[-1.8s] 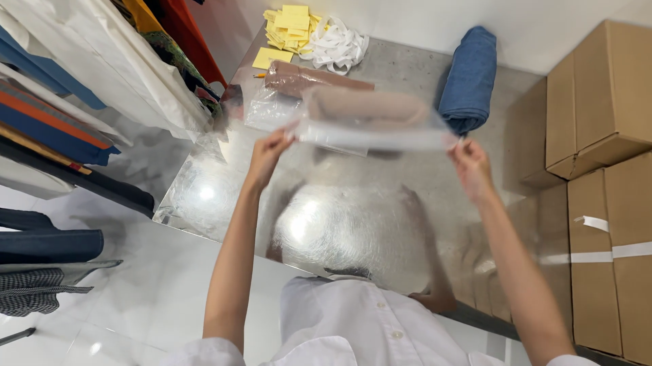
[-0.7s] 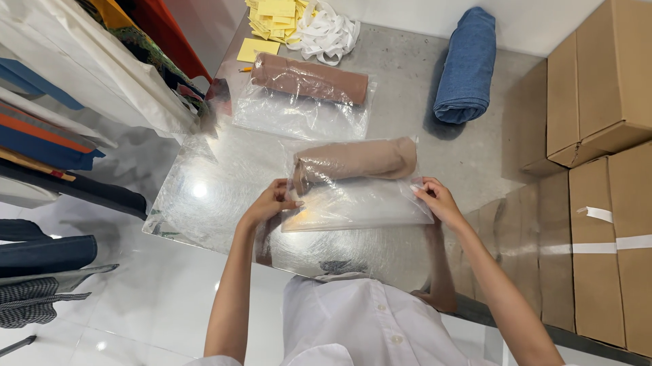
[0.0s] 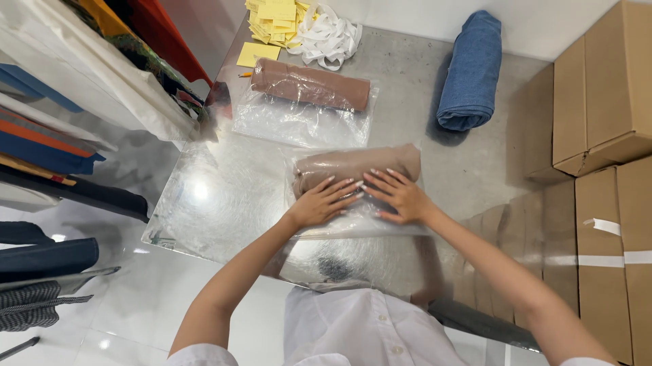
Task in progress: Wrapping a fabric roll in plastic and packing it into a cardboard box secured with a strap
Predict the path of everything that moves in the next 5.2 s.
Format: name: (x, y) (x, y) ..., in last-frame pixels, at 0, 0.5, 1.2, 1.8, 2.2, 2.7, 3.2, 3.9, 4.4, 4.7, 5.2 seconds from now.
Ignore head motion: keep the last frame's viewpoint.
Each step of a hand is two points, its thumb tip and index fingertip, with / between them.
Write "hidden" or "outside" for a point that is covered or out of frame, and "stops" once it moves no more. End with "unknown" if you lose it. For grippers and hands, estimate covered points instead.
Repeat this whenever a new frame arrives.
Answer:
tan fabric roll in plastic bag: (357, 171) (357, 168) (358, 176) (362, 168) (356, 160) (308, 108) (310, 122) (297, 121) stops
cardboard box with hinged lid: (619, 76) (619, 76) (619, 76) (619, 76) (619, 76) (619, 76) (619, 76) (619, 76) outside outside outside
left hand: (348, 211)/(362, 196) (347, 212)/(361, 197) (321, 223)/(331, 201) (299, 161)/(281, 165) (310, 148)/(302, 148) (260, 91)/(256, 92) (259, 100)/(244, 97) (419, 89)/(419, 96) (447, 80)/(447, 86) (448, 78)/(447, 84) (427, 94)/(428, 99)
right hand: (374, 215)/(361, 188) (373, 215)/(362, 189) (399, 223)/(388, 200) (419, 161)/(429, 156) (406, 148)/(414, 151) (348, 100)/(371, 107) (355, 120)/(381, 128) (637, 154)/(603, 159) outside/(599, 150) outside/(613, 141) (612, 98)/(565, 119)

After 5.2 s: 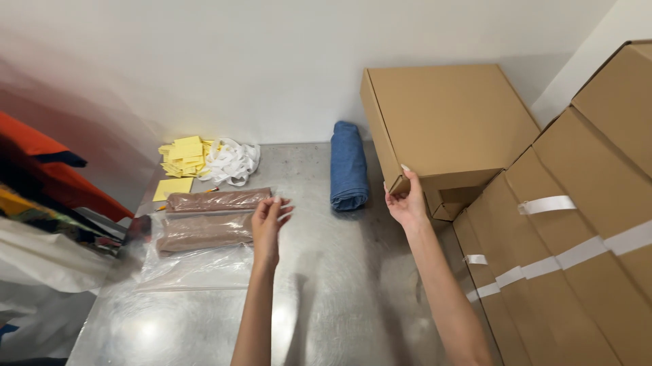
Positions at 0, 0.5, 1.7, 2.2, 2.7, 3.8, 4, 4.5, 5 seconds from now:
cardboard box with hinged lid: (448, 124) (368, 128) (364, 274) (367, 280) (373, 272) (362, 242) stops
left hand: (279, 197)/(283, 200) (242, 239)/(247, 239) (283, 359)/(285, 350) (269, 345)/(266, 334) (265, 260)/(247, 250) (211, 325)/(221, 317) outside/(193, 356) (117, 314)/(131, 309) (152, 236)/(136, 235)
right hand: (407, 168)/(398, 184) (331, 198)/(323, 212) (425, 344)/(418, 355) outside (492, 305)/(481, 294) (412, 326)/(425, 352) (349, 352)/outside (244, 308)/(253, 291) (238, 221)/(279, 217)

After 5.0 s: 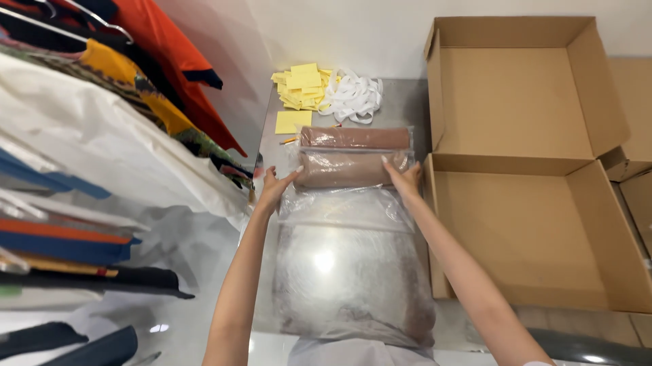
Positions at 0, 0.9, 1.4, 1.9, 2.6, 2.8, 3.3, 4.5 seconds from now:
tan fabric roll in plastic bag: (346, 173) (340, 173) (358, 184) (579, 260) (568, 246) (604, 250) (584, 242) (599, 257)
reddish-brown fabric roll in plastic bag: (354, 138) (343, 135) (360, 128) (603, 206) (612, 205) outside stops
cardboard box with hinged lid: (522, 193) (522, 193) (522, 193) (522, 193) (522, 193) (522, 193) (522, 193) (489, 170)
left hand: (302, 170)/(274, 168) (314, 152)/(295, 152) (299, 154)/(283, 158) (491, 201)/(447, 194) (474, 201)/(443, 188) (540, 238)/(533, 207) (528, 242)/(515, 210) (425, 147)/(418, 139)
right hand: (382, 162)/(418, 162) (379, 155)/(407, 164) (401, 148)/(435, 145) (608, 213)/(632, 216) (567, 208)/(587, 207) (545, 232)/(569, 208) (533, 239)/(531, 212) (565, 203)/(574, 183)

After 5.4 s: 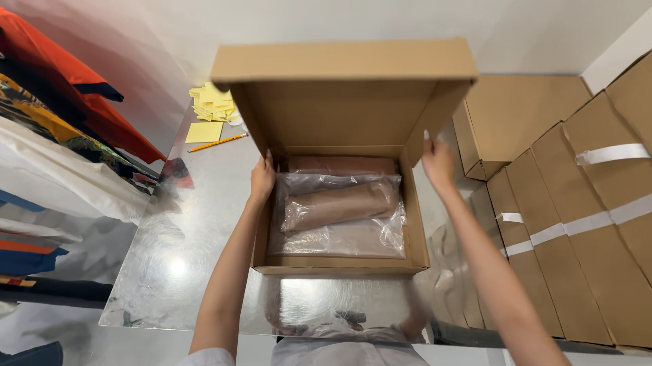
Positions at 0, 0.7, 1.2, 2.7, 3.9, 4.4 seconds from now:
cardboard box with hinged lid: (341, 163) (341, 177) (338, 205) (338, 219) (337, 202) (345, 199)
left hand: (267, 151)/(265, 148) (249, 157)/(237, 132) (232, 215)/(240, 221) (255, 283)/(248, 269) (273, 277)/(264, 247) (224, 256)/(220, 244)
right hand: (427, 132)/(423, 150) (453, 152)/(512, 104) (438, 242)/(435, 233) (419, 311)/(405, 275) (420, 288)/(407, 272) (368, 218)/(387, 235)

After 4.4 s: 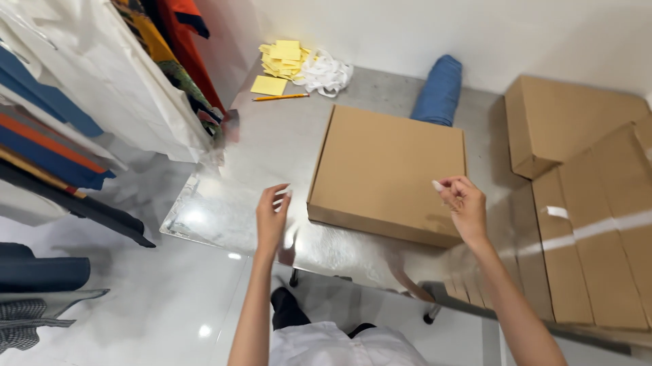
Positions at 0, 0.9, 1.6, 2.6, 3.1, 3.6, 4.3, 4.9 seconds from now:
yellow pencil: (281, 97) (266, 90) (298, 82) (275, 104) stops
white strap: (325, 73) (325, 73) (325, 73) (301, 71) (330, 124) (329, 154) (409, 259) outside
left hand: (290, 195)/(288, 184) (218, 80)/(224, 82) (279, 72)/(280, 71) (272, 61)/(272, 58) (200, 110)/(194, 113) (298, 145)/(296, 143) (309, 245)/(308, 245) (268, 339)/(265, 348)
right hand: (437, 185)/(451, 205) (281, 102)/(281, 90) (306, 97)/(303, 84) (292, 84)/(284, 85) (393, 94)/(393, 90) (333, 150)/(337, 131) (474, 272)/(491, 259) outside

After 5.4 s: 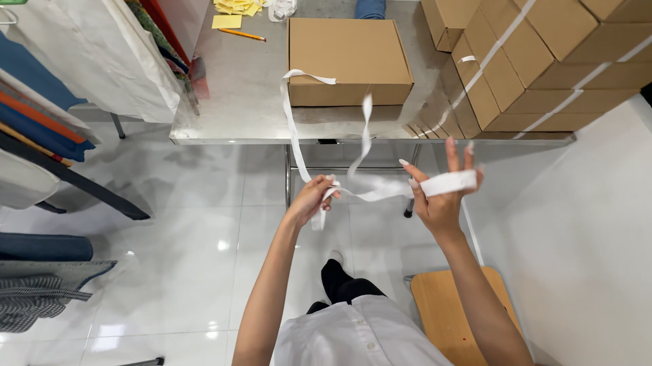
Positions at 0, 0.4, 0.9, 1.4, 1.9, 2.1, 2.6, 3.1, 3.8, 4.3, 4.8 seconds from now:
white strap: (385, 189) (393, 226) (367, 224) (399, 186) (401, 176) (376, 185) (370, 168) (371, 130) (378, 154) (375, 175) (369, 160)
left hand: (333, 179)/(334, 183) (369, 227)/(373, 232) (325, 161)/(327, 174) (396, 175)/(405, 179) (366, 184)/(365, 188) (385, 182)/(384, 187) (339, 171)/(339, 167) (280, 119)/(281, 107) (312, 151)/(312, 145) (326, 141)/(326, 151) (371, 155)/(371, 163)
right hand: (413, 178)/(403, 164) (410, 167)/(399, 168) (412, 161)/(404, 167) (415, 157)/(385, 145) (433, 194)/(426, 196) (384, 190)/(377, 172) (397, 170)/(404, 164) (456, 133)/(458, 128) (453, 152)/(451, 151) (424, 155)/(422, 170) (366, 146)/(361, 154)

